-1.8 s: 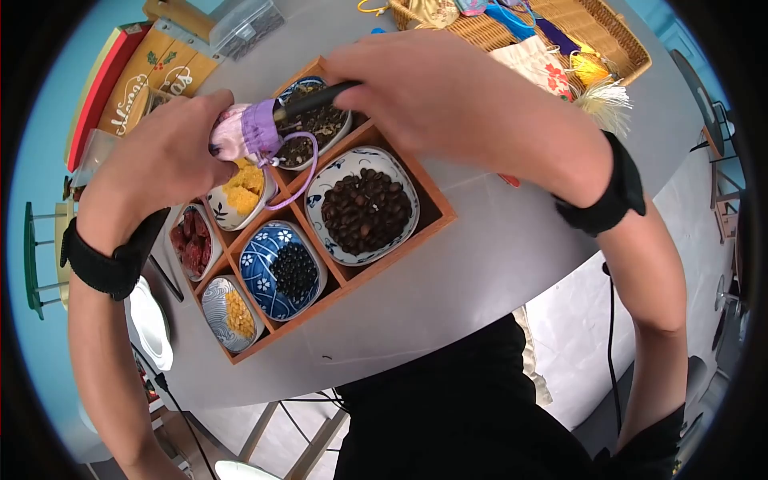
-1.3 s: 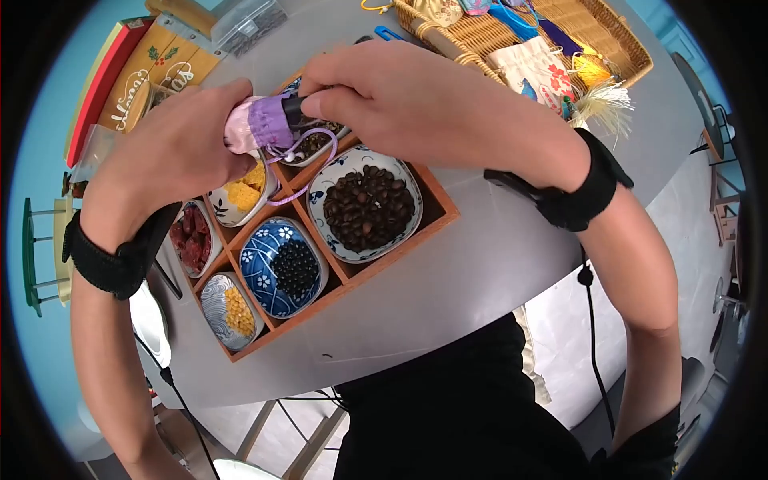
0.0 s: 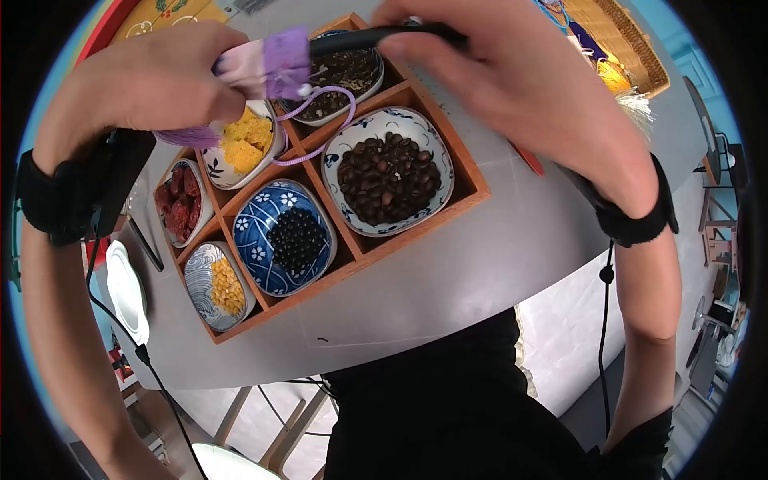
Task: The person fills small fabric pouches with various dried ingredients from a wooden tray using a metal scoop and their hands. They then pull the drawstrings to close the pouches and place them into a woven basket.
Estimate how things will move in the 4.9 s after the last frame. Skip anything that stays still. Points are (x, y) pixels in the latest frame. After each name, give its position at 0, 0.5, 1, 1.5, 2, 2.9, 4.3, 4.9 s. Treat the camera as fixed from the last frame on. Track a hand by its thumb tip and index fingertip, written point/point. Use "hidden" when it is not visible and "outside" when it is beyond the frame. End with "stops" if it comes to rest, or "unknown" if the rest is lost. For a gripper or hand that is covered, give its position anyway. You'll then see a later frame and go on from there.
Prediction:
pink floral pouch with purple top: (264, 67) (261, 73) (255, 94) (243, 89) (256, 80) (256, 74) (236, 76) (260, 58)
brass scoop with black handle: (353, 41) (375, 41) (359, 45) (395, 41) (384, 41) (412, 39) (422, 10) (383, 21)
left hand: (214, 109)/(227, 61) (222, 120)/(237, 78) (218, 143)/(243, 79) (199, 133)/(216, 89) (221, 128)/(230, 87) (224, 117)/(238, 77) (212, 123)/(229, 80) (215, 93)/(221, 61)
right hand: (407, 48)/(400, 35) (409, 45)/(409, 36) (406, 49)/(418, 59) (441, 54)/(428, 38) (428, 45)/(410, 40) (443, 45)/(436, 39) (468, 36)/(451, 25) (439, 37)/(432, 36)

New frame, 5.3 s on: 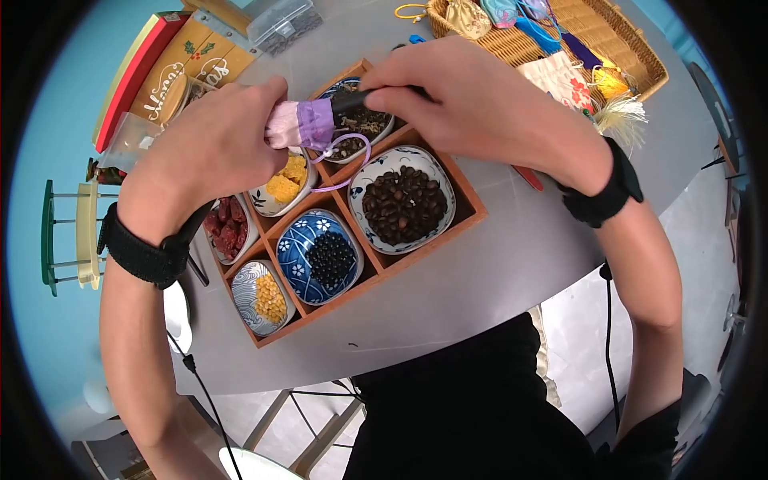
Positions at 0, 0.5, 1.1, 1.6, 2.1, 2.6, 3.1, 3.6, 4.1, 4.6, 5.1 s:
pink floral pouch with purple top: (299, 125) (299, 116) (300, 115) (225, 109) (171, 114) (135, 104) (154, 121) (382, 127) hidden (657, 30) hidden
brass scoop with black handle: (349, 101) (377, 92) (377, 101) (424, 99) (430, 112) (368, 232) (380, 231) stops
left hand: (269, 146)/(272, 112) (262, 150)/(265, 122) (273, 144)/(266, 119) (215, 148)/(205, 127) (172, 152)/(166, 132) (130, 130)/(171, 128) (139, 141)/(198, 144) (340, 162)/(419, 195) (707, 224)/(626, 81) (167, 354)/(175, 329) (130, 342)/(142, 346)
right hand: (378, 92)/(388, 94) (414, 92)/(408, 78) (416, 95)/(411, 84) (476, 112)/(472, 102) (480, 122)/(478, 111) (417, 241)/(410, 218) (381, 238)/(368, 79) (397, 16)/(404, 55) unknown

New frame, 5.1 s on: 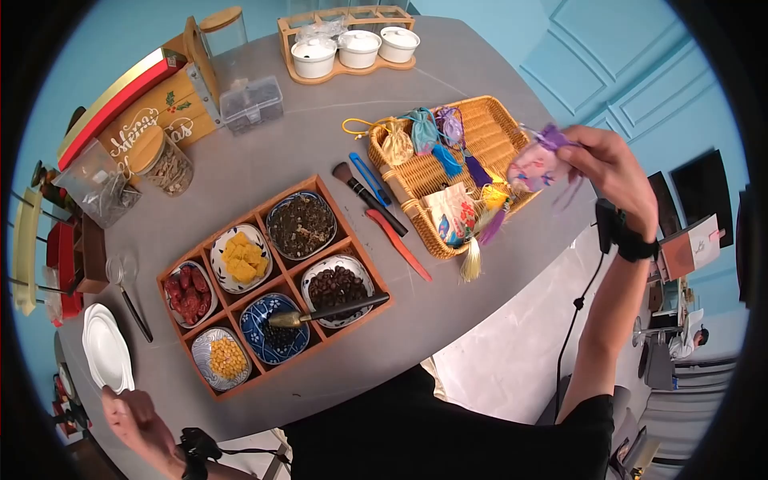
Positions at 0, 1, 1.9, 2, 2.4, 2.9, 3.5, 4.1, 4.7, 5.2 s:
pink floral pouch with purple top: (536, 163) (450, 213) stops
lavender pouch with dark purple tassel: (451, 126) (451, 126) (542, 161) (549, 223) (342, 385) (330, 388) (353, 408) (380, 363) (373, 354) (371, 361)
left hand: (113, 394)/(122, 399) (170, 378)/(167, 389) (235, 419)/(235, 414) (275, 426)/(275, 410) (335, 400)/(325, 370) (319, 395)/(317, 374) (347, 417)/(346, 396) (382, 388)/(369, 360) (359, 362)/(353, 346) (378, 382)/(374, 349)
right hand: (561, 147)/(551, 151) (463, 169)/(459, 161) (545, 158)/(539, 139) (551, 221)/(547, 194) (347, 394)/(340, 362) (354, 395)/(340, 377) (383, 399)/(377, 394) (401, 387)/(397, 381) (402, 371)/(405, 366) (386, 389)/(385, 366)

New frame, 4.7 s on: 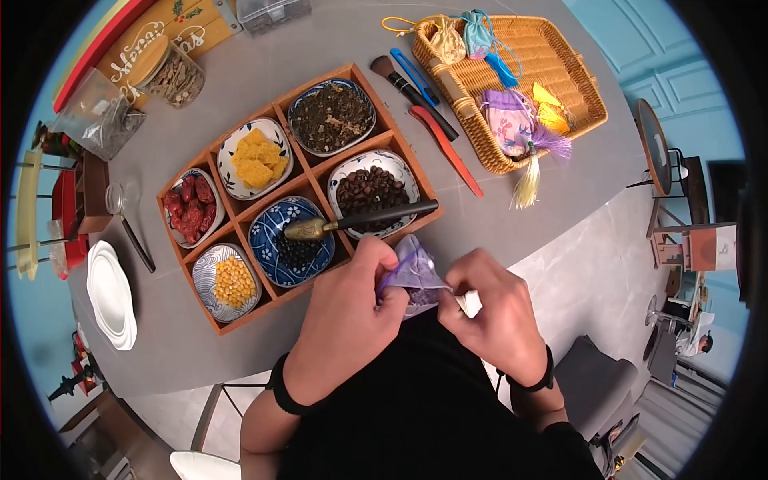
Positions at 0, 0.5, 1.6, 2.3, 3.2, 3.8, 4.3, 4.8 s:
brass scoop with black handle: (358, 220) (358, 220) (347, 223) (476, 198) (437, 218) (384, 209) (394, 206) (415, 211)
lavender pouch with dark purple tassel: (414, 278) (408, 289) (276, 345) (343, 206) (347, 190) (352, 199) (352, 196) (345, 194)
left hand: (396, 287)/(390, 266) (420, 316)/(419, 270) (330, 371)/(289, 309) (315, 234)/(321, 180) (318, 210)/(330, 166) (335, 210)/(335, 178) (324, 210)/(328, 173) (317, 208)/(326, 167)
right hand: (447, 304)/(453, 297) (427, 326)/(430, 294) (382, 230)/(373, 206) (490, 223)/(494, 207) (467, 234)/(467, 218) (408, 221)/(404, 204) (417, 218)/(415, 196) (447, 225)/(444, 211)

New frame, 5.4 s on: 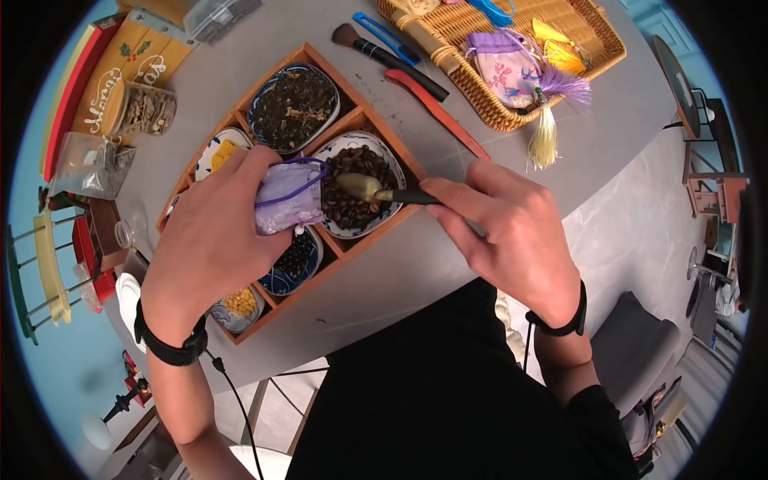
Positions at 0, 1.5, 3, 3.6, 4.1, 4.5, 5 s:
brass scoop with black handle: (403, 196) (434, 183) (327, 226) stops
lavender pouch with dark purple tassel: (289, 198) (264, 194) (500, 205) (576, 45) (510, 69) stops
light blue drawstring pouch: outside outside outside outside outside outside (607, 185)
left hand: (273, 228)/(272, 169) (239, 232)/(231, 164) (449, 273)/(435, 268) (197, 335)/(167, 285) (193, 327)/(179, 292) (205, 315)/(209, 332) (365, 346)/(343, 290)
right hand: (446, 213)/(440, 196) (465, 199)/(459, 180) (519, 198)/(522, 146) (579, 32)/(578, 33) (519, 50)/(507, 4) outside (581, 206)/(612, 167)

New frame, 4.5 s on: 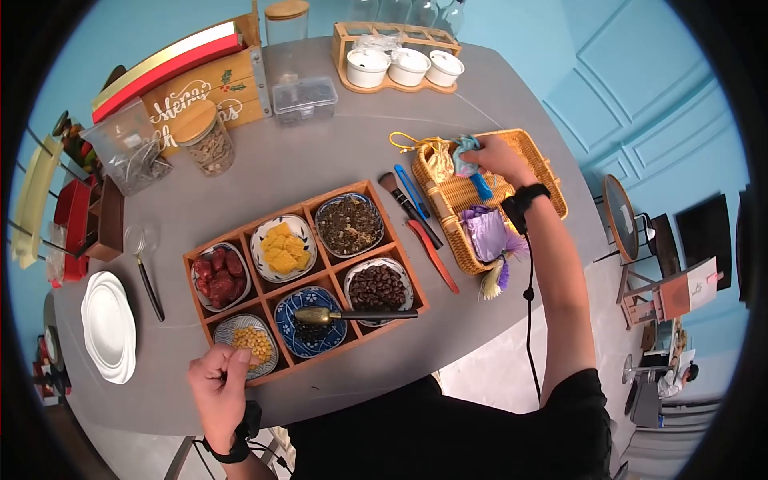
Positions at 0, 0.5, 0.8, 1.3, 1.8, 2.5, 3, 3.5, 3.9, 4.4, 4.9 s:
light blue drawstring pouch: (466, 156) (530, 302) (426, 356) (414, 373) (443, 367) (430, 357) (427, 352) (421, 358) (421, 353) (408, 364) (333, 402)
left hand: (246, 351)/(244, 366) (399, 382)/(397, 345) (421, 382)/(408, 362) (403, 374)/(401, 357) (420, 380)/(410, 360) (414, 365)/(411, 352) (422, 367)/(425, 347) (422, 377)/(437, 355) (408, 361)/(418, 344) (389, 373)/(393, 358) (354, 417)/(326, 355)
right hand: (464, 156)/(466, 151) (517, 307)/(532, 292) (456, 354)/(458, 337) (446, 380)/(433, 368) (456, 382)/(461, 376) (449, 374)/(453, 370) (443, 368)/(443, 361) (436, 370)/(442, 363) (429, 374)/(440, 364) (423, 387)/(436, 386) (347, 412)/(341, 403)

